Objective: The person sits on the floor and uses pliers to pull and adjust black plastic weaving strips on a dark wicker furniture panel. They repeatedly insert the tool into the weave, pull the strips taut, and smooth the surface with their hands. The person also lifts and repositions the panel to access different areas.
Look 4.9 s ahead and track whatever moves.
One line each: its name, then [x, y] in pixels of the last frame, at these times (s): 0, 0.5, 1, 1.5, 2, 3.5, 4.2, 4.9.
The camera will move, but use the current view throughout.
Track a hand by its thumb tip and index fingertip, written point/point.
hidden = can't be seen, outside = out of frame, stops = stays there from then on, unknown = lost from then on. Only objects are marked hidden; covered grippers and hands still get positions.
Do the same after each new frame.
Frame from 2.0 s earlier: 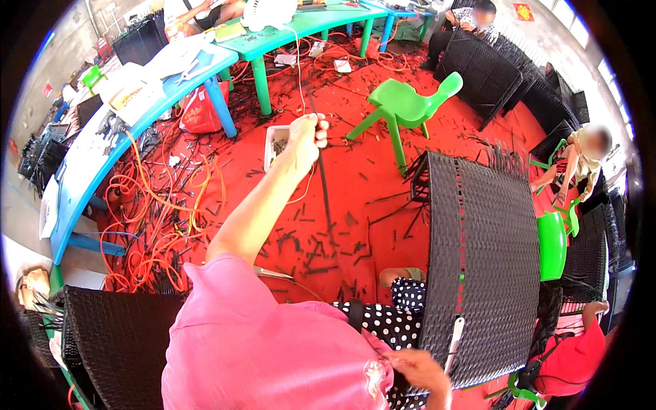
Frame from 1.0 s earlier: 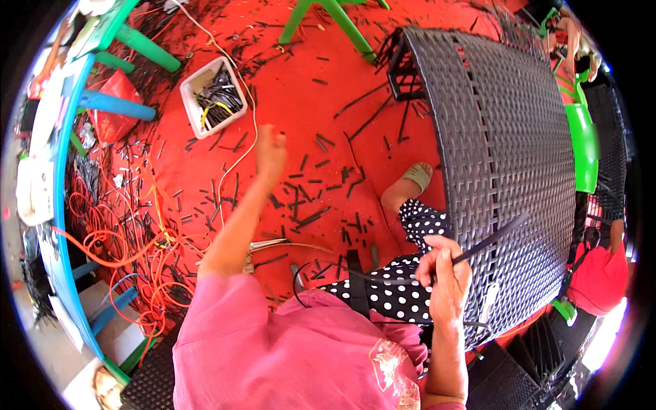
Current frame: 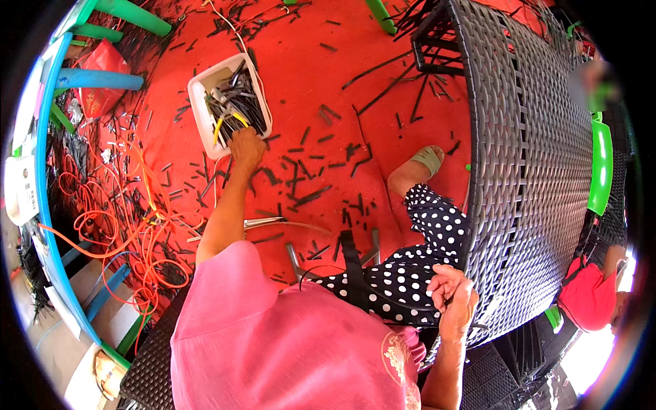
black plastic weaving strip: [458, 275] [463, 267] [467, 275] [492, 325] [525, 331] [510, 331] [506, 340] [512, 335]
yellow-handled cutting pliers: [227, 119] [217, 130] [266, 112] [547, 346] [519, 374] [496, 353] [492, 361] [504, 353]
left hand: [252, 138]/[249, 134] [239, 128]/[233, 130] [268, 129]/[271, 126] [497, 348]/[499, 336] [482, 384]/[480, 373] [511, 341]/[507, 334] [500, 346]/[497, 347] [508, 347]/[501, 337]
right hand: [471, 276]/[435, 269] [458, 282]/[437, 274] [469, 289]/[428, 280] [464, 352]/[431, 329] [523, 335]/[528, 325] [483, 363]/[492, 324] [473, 371]/[501, 337] [486, 366]/[499, 329]

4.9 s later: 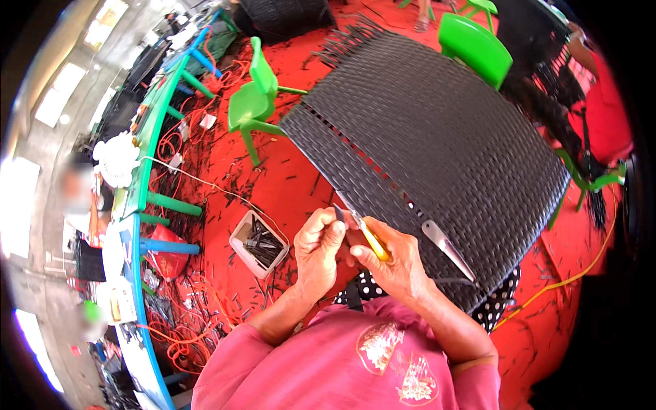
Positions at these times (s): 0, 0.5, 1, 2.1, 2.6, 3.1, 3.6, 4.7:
black plastic weaving strip: [340, 217] [333, 224] [350, 264] [412, 263] [489, 331] [508, 339] [526, 345] [486, 296]
yellow-handled cutting pliers: [368, 235] [360, 222] [362, 226] [257, 238] [263, 248] [263, 248] [263, 248] hidden
left hand: [338, 224]/[345, 227] [325, 216]/[335, 220] [355, 250]/[367, 241] [255, 237]/[250, 234] [360, 222]/[367, 217] [372, 219]/[395, 218] [433, 248]/[444, 233] [440, 237]/[446, 236]
right hand: [351, 251]/[360, 227] [347, 239]/[356, 214] [369, 245]/[359, 242] [494, 232]/[479, 234] unknown

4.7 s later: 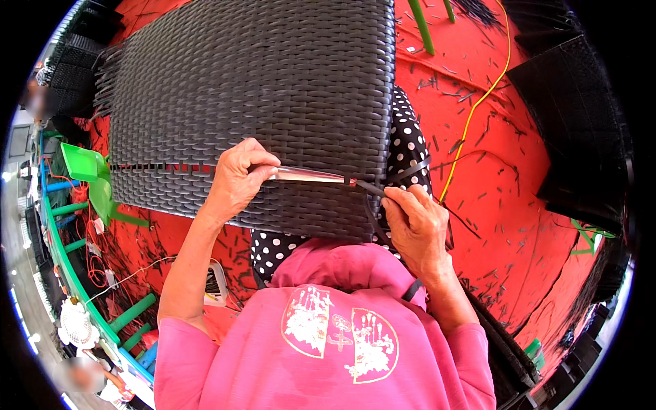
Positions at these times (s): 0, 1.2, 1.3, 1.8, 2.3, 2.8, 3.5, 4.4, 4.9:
black plastic weaving strip: [375, 190] [361, 185] [361, 185] [341, 178] [328, 177] [343, 183] [407, 188] [393, 155] [391, 160]
tapered metal weaving tool: [297, 174] [297, 178] [297, 178] [288, 175] [275, 175] [259, 179] [276, 169] stops
left hand: [273, 171]/[277, 165] [269, 170]/[272, 167] [269, 170]/[271, 167] [267, 169]/[264, 167] [242, 175]/[241, 175] [224, 178]/[224, 177] [244, 164]/[246, 161] stops
right hand: [388, 201]/[391, 194] [376, 193]/[378, 193] [376, 191]/[377, 190] [364, 179]/[365, 166] [333, 184]/[333, 177] [354, 188]/[347, 173] [341, 183]/[339, 178] [325, 167]/[332, 167] [342, 175]/[353, 178]

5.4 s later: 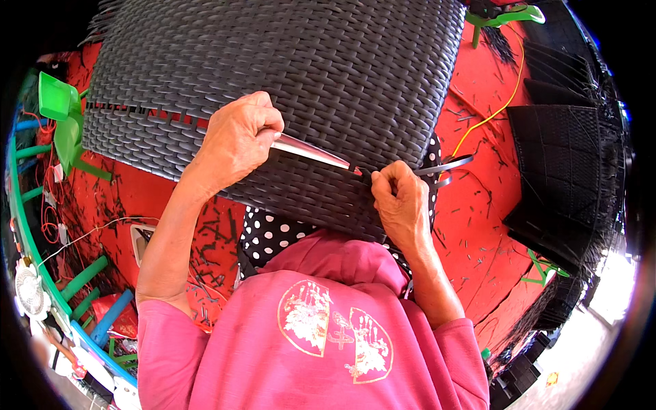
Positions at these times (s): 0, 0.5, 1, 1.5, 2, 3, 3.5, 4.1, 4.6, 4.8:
black plastic weaving strip: [428, 170] [428, 170] [430, 171] [433, 170] [431, 176] [236, 145] [405, 207] [360, 174] [413, 183] [412, 182]
tapered metal weaving tool: [298, 148] [299, 147] [294, 146] [295, 145] [303, 143] [204, 134] [243, 158] [255, 141] [268, 135] [270, 134]
left hand: [267, 133]/[270, 131] [266, 133]/[270, 131] [267, 135]/[270, 132] [275, 133]/[275, 131] [286, 135]/[283, 133] [193, 143]/[192, 145] [211, 152]/[208, 154] [228, 128]/[231, 126] [241, 122]/[245, 119] [242, 119]/[244, 120]
right hand: [374, 175]/[384, 185] [372, 173]/[381, 183] [359, 175]/[369, 167] [356, 172]/[366, 170] [349, 161]/[344, 153] [281, 144]/[284, 149] [449, 193]/[447, 190] [362, 176]/[359, 162] [342, 164]/[343, 163] [342, 164]/[342, 162]

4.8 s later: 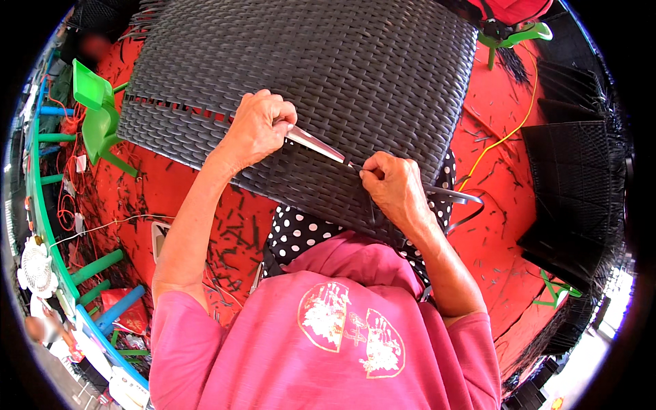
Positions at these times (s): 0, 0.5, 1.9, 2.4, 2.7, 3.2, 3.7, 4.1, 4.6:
black plastic weaving strip: [430, 190] [430, 191] [374, 190] [294, 130] [264, 133] [405, 188] [396, 186] [398, 185] [402, 187]
left hand: [282, 125]/[284, 126] [285, 123]/[287, 127] [365, 183]/[372, 166] [203, 91]/[223, 86] [202, 99]/[200, 94] [356, 175]/[363, 168] [350, 184]/[354, 179] [356, 173]/[352, 169] [360, 153]/[346, 184]
right hand: [369, 171]/[369, 170] [357, 165]/[364, 159] [387, 217]/[399, 196] [422, 213]/[433, 181] [429, 204]/[433, 193] [418, 195]/[425, 192] [420, 200]/[424, 196] [435, 200]/[435, 194] [435, 208]/[438, 201]

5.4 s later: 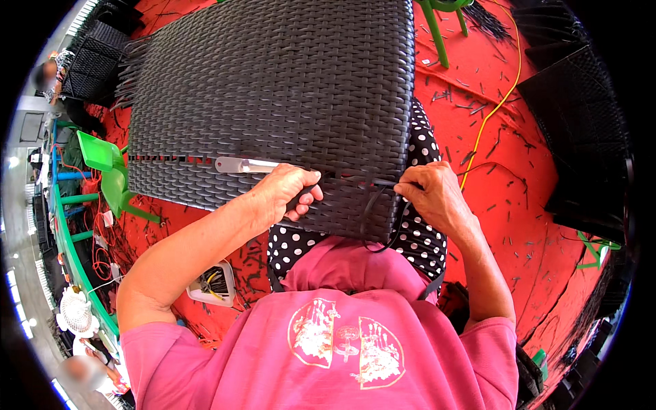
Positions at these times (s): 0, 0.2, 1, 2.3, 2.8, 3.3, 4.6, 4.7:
black plastic weaving strip: [359, 179] [359, 179] [392, 180] [314, 214] [335, 221] [334, 233] [327, 175] [326, 175]
left hand: [319, 175]/[317, 194] [317, 177]/[309, 193] [315, 172]/[299, 181] [254, 219]/[250, 222] [331, 229]/[326, 223] [326, 246]/[318, 245] [247, 158]/[236, 147] [249, 160]/[239, 150]
right hand: [400, 186]/[408, 188] [397, 186]/[407, 190] [479, 195]/[482, 190] [381, 206]/[373, 200] [337, 236]/[328, 202] [352, 242]/[342, 226] [337, 175]/[339, 176] [336, 174]/[339, 176]

